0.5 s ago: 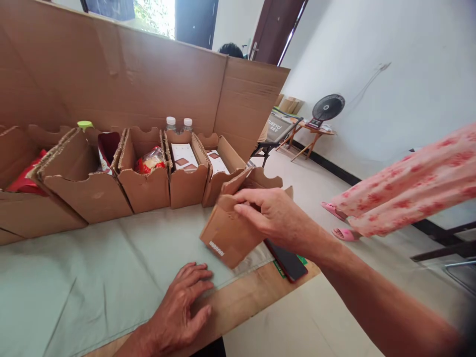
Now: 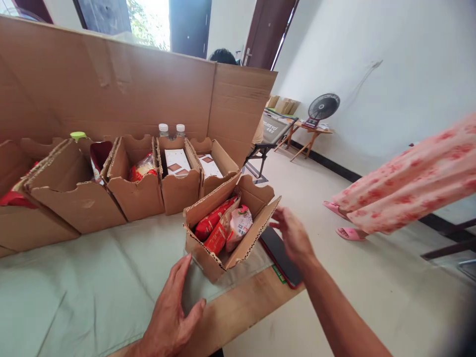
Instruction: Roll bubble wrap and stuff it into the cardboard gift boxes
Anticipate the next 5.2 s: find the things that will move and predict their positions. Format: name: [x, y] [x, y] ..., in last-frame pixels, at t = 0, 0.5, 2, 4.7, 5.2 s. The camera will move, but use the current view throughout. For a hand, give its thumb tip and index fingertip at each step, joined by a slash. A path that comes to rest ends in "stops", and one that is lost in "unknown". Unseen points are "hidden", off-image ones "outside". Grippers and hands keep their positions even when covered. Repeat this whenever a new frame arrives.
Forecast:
cardboard box with red and pink snack packets: [231, 226] [223, 216] [240, 210] hidden [241, 197]
left hand: [195, 295]/[190, 258] [196, 255]/[194, 231] [200, 273]/[197, 233] outside outside
right hand: [283, 206]/[270, 207] [273, 228]/[259, 220] [253, 226]/[258, 217] unknown

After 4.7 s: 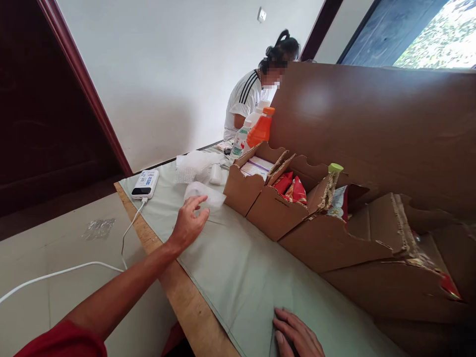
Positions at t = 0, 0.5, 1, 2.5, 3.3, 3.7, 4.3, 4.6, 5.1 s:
bubble wrap sheet: [205, 195] [271, 320] outside outside outside outside outside outside outside
left hand: [206, 208]/[209, 198] outside/[282, 338] [271, 345]/[275, 351] outside outside [260, 327]/[257, 304] [319, 331]/[339, 306] outside outside

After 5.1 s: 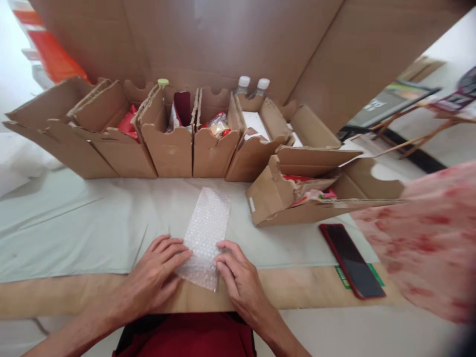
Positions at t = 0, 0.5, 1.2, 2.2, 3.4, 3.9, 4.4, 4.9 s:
cardboard box with red and pink snack packets: [314, 188] [314, 188] [314, 188] [314, 188] [314, 188] [314, 188] [333, 200] [326, 199]
bubble wrap sheet: [205, 238] [211, 234] [207, 230] [206, 226] [207, 252] [276, 292] [402, 191] [304, 207]
left hand: [174, 268]/[194, 256] [194, 249]/[197, 244] [186, 243]/[194, 227] [192, 240]/[196, 227] [205, 257]/[210, 243] [254, 267]/[268, 236] [304, 226]/[325, 231] [300, 224]/[325, 228]
right hand: [221, 261]/[212, 267] [223, 275]/[222, 242] [223, 250]/[222, 238] [217, 252]/[209, 243] [221, 266]/[219, 246] [286, 285]/[283, 282] [438, 186]/[407, 181] [313, 202]/[301, 202]

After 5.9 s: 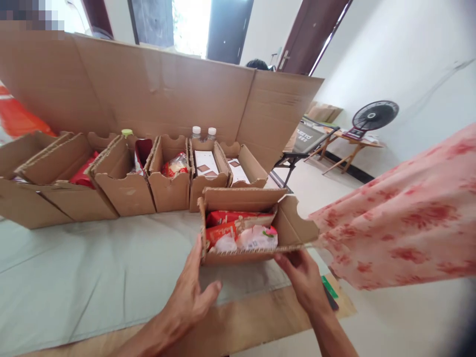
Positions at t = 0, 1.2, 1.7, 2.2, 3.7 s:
cardboard box with red and pink snack packets: [251, 228] [200, 267] [247, 243] [284, 224] [274, 186]
bubble wrap sheet: [225, 244] [188, 285] [244, 257] [287, 236] [272, 191]
right hand: [272, 254]/[274, 248] [250, 263]/[245, 240] unknown

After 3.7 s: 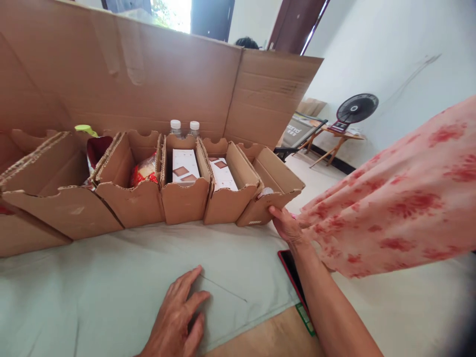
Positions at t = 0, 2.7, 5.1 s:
cardboard box with red and pink snack packets: [268, 186] [257, 179] [257, 179]
cardboard box with a white carton: [228, 183] [187, 342] [154, 281]
left hand: [190, 312]/[207, 298] [69, 284]/[111, 275] [60, 348]/[95, 263]
right hand: [271, 207]/[261, 197] outside unknown

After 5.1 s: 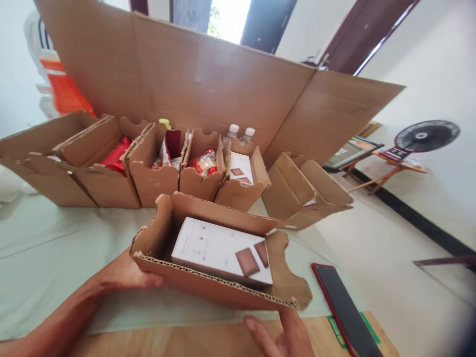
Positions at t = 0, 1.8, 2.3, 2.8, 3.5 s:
cardboard box with a white carton: [219, 256] [228, 201] stops
bubble wrap sheet: hidden outside outside [69, 322] [116, 312]
left hand: [165, 280]/[177, 230] [36, 209]/[21, 191] [4, 215]/outside outside/[42, 311] outside/[104, 351]

